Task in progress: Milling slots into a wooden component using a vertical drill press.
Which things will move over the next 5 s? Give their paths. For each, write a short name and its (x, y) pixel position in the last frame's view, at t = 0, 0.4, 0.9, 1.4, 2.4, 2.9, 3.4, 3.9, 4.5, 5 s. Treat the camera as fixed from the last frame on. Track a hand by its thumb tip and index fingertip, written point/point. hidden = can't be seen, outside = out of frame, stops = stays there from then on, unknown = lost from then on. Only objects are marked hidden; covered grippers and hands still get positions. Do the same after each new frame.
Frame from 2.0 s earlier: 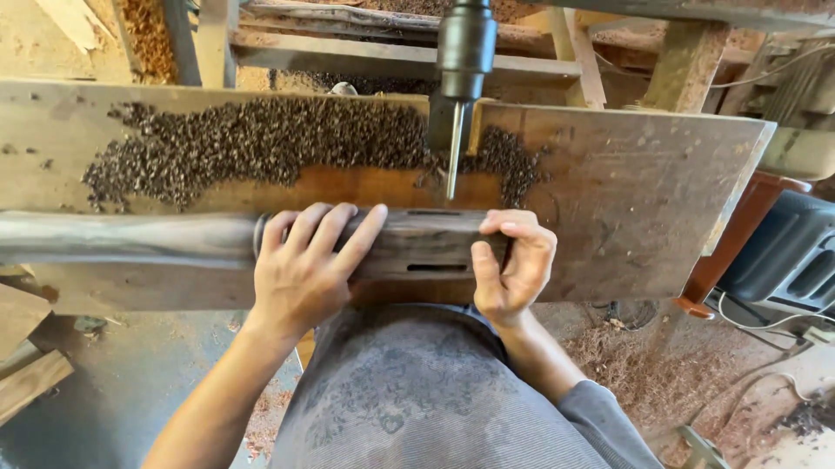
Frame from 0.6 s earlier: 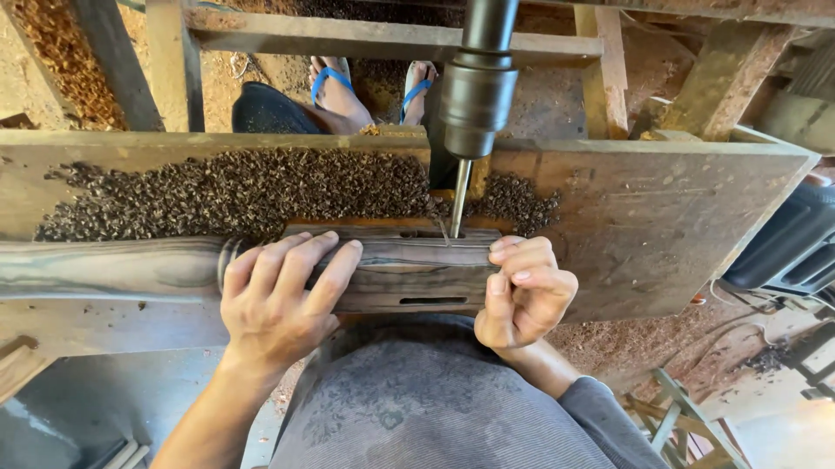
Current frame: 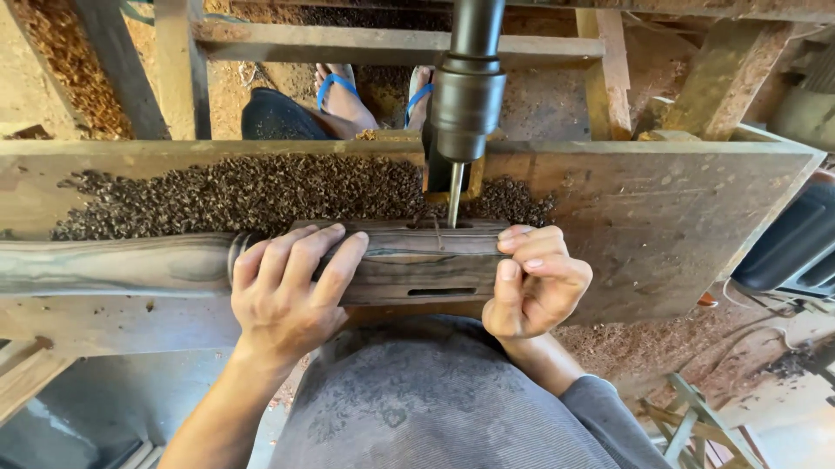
left hand: (339, 280)/(359, 233) (339, 274)/(359, 229) (375, 270)/(360, 226) (348, 276)/(355, 233) (341, 283)/(348, 237) (346, 282)/(355, 233) (369, 278)/(355, 230) (356, 281)/(351, 230) (346, 286)/(362, 233) (346, 287)/(365, 234)
right hand: (509, 260)/(539, 262) (504, 259)/(533, 261) (497, 259)/(523, 264) (487, 267)/(512, 273) (483, 261)/(507, 271) (494, 254)/(520, 263) (496, 249)/(521, 258) (493, 252)/(518, 260) (500, 252)/(525, 261) (506, 250)/(533, 259)

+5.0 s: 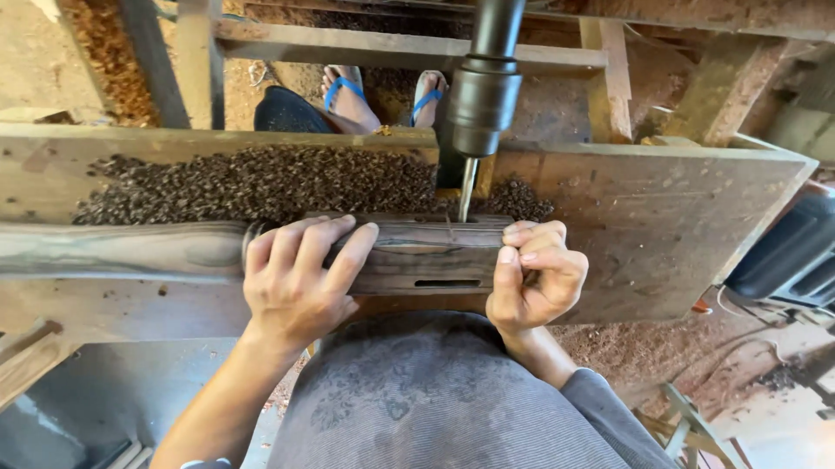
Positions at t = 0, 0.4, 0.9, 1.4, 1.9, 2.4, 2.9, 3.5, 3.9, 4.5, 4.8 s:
dark turned wooden leg with slotted square end: (232, 251) (235, 241) (235, 236) (230, 246) (230, 257) (284, 252) (218, 273) (217, 259) (225, 259) (274, 255) (250, 262)
left hand: (353, 281)/(374, 228) (353, 276)/(371, 222) (352, 268)/(367, 218) (345, 272)/(361, 225) (360, 276)/(372, 224) (399, 257)/(420, 224) (339, 282)/(359, 234) (354, 268)/(371, 228) (345, 272)/(365, 226) (394, 258)/(421, 223) (360, 271)/(390, 233)
right hand: (510, 249)/(536, 258) (507, 245)/(533, 254) (507, 243)/(530, 253) (496, 249)/(519, 260) (508, 244)/(534, 255) (564, 249)/(590, 259) (492, 258)/(512, 267) (508, 257)/(526, 267) (503, 253)/(522, 266) (568, 254)/(586, 262) (525, 261)/(535, 274)

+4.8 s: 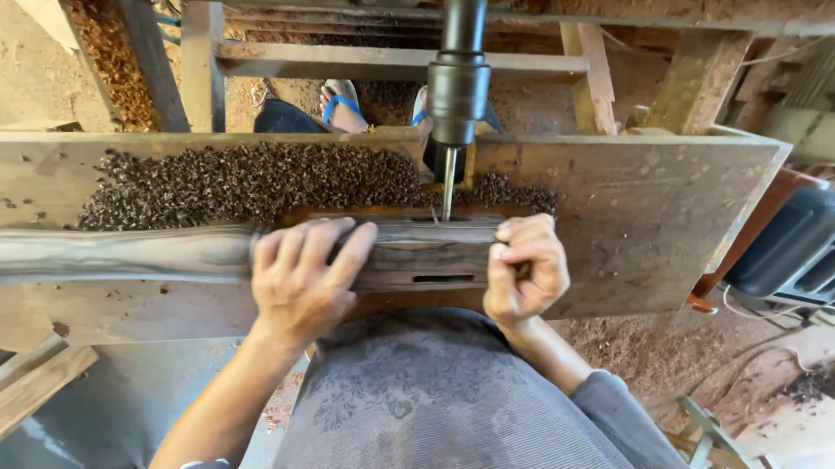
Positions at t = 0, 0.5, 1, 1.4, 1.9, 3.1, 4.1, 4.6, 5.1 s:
dark turned wooden leg with slotted square end: (239, 254) (240, 303) (253, 358) (254, 373) (233, 348) (205, 258) (266, 345) (260, 353) (235, 283)
left hand: (346, 265)/(372, 225) (352, 310)/(369, 279) (380, 374)/(376, 362) (394, 386)/(371, 360) (351, 347)/(365, 338) (328, 264)/(332, 222) (364, 358)/(378, 363) (357, 356)/(371, 360) (328, 280)/(352, 245)
right hand: (501, 246)/(511, 257) (473, 306)/(503, 295) (448, 368)/(482, 330) (446, 371)/(480, 342) (449, 363)/(487, 310) (470, 241)/(478, 244) (464, 355)/(490, 315) (462, 363)/(493, 317) (479, 280)/(498, 262)

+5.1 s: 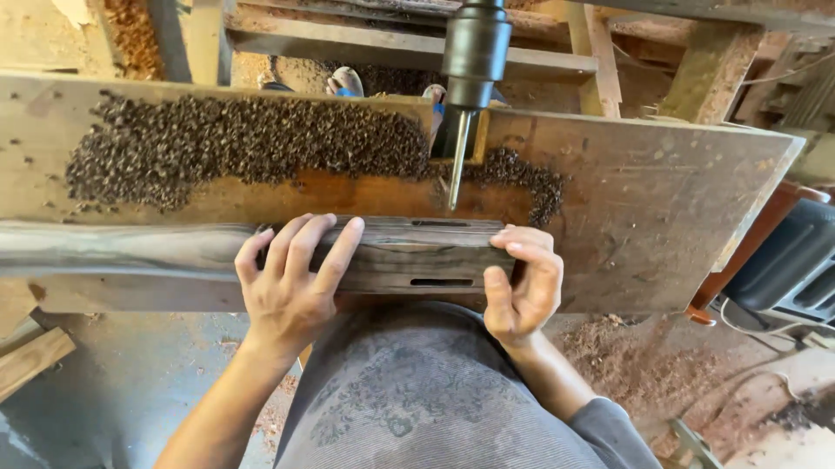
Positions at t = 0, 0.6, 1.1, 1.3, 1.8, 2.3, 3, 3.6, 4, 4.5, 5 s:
dark turned wooden leg with slotted square end: (228, 250) (222, 211) (223, 202) (228, 200) (247, 205) (266, 195) (228, 184) (222, 180) (219, 181) (217, 170) (213, 189)
left hand: (327, 256)/(355, 219) (320, 229)/(356, 190) (342, 249)/(351, 191) (344, 253)/(355, 193) (362, 257)/(375, 196) (408, 256)/(398, 197) (360, 243)/(347, 194) (352, 241)/(337, 195) (350, 238)/(340, 191) (359, 230)/(346, 178) (324, 222)/(339, 189)
right hand: (489, 261)/(510, 241) (516, 215)/(533, 209) (533, 233)/(544, 210) (533, 230)/(547, 211) (547, 227)/(565, 207) (612, 257)/(635, 217) (527, 242)/(536, 218) (510, 242)/(515, 220) (512, 235)/(519, 213) (524, 226)/(529, 209) (534, 241)/(520, 219)

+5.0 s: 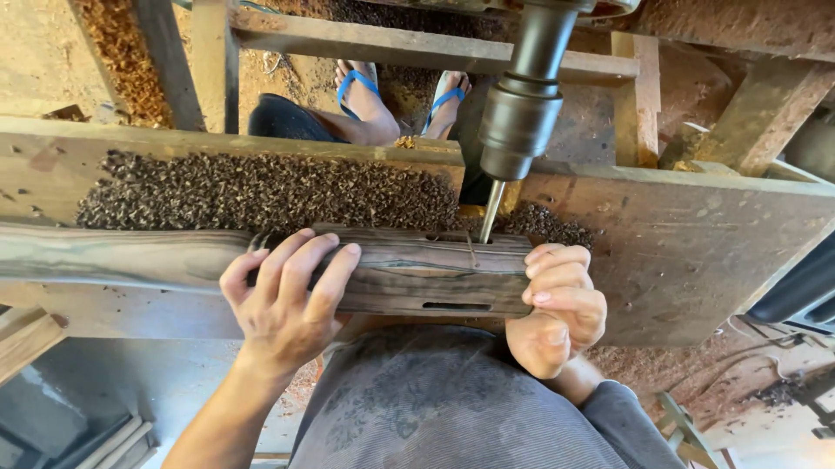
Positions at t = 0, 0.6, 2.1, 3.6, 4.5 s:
dark turned wooden leg with slotted square end: (219, 261) (275, 277) (168, 410) outside outside
left hand: (335, 274)/(353, 246) (372, 275)/(400, 248) (242, 403)/(194, 379) outside outside
right hand: (558, 328)/(545, 296) (609, 341)/(593, 298) (456, 409)/(513, 392) (329, 332)/(308, 312) (405, 198)/(392, 174)

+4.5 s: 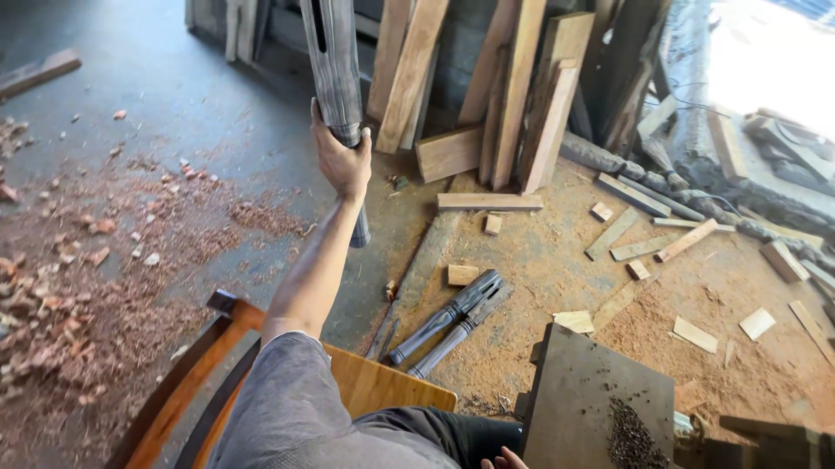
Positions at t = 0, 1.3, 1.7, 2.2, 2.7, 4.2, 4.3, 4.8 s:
dark turned wooden leg with slotted square end: (346, 141) (381, 227) (380, 230) (377, 236) (317, 229) (386, 230) (381, 230) (364, 236)
left hand: (367, 129)/(312, 102) (397, 222)/(371, 197) (391, 229)/(369, 206) (387, 236)/(364, 213) (330, 239)/(330, 211) (389, 224)/(398, 232) (380, 223)/(393, 232) (362, 229)/(373, 234)
right hand: (488, 447)/(510, 440) (465, 390)/(477, 377) (461, 375)/(473, 364) (454, 381)/(468, 372) (439, 365)/(448, 358) (440, 344)/(447, 345) (438, 342)/(446, 343) (429, 338)/(437, 340)

